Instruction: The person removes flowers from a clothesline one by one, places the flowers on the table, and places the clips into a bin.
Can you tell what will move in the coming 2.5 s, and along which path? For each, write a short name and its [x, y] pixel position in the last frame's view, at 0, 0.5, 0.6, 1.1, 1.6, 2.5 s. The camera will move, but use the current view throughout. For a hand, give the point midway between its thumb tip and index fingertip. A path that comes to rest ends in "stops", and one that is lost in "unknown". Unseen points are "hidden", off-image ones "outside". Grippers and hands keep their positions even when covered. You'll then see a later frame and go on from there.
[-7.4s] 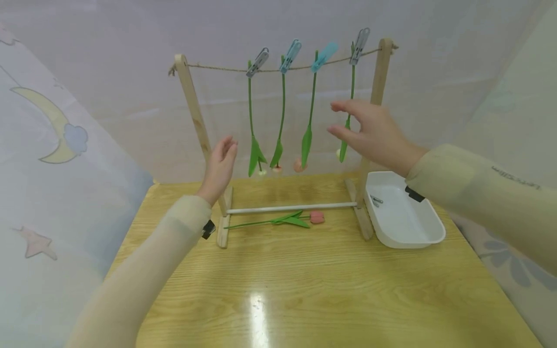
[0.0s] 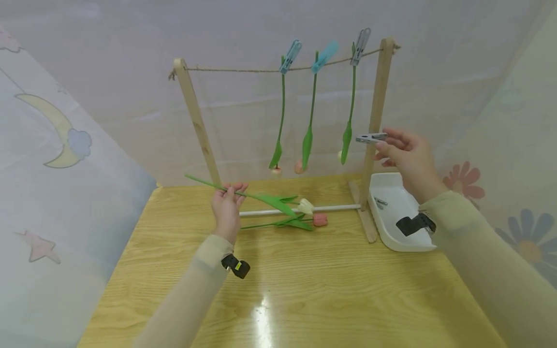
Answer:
white tulip: [252, 195] [264, 213] [267, 214] [273, 227] [276, 234] [276, 237]
gray clothespin: [371, 138] [384, 154] [385, 157] [392, 167] [396, 174] [394, 184]
left hand: [236, 186] [248, 204] [249, 207] [257, 222] [262, 230] [269, 239]
right hand: [384, 137] [398, 151] [400, 155] [407, 164] [411, 172] [405, 182]

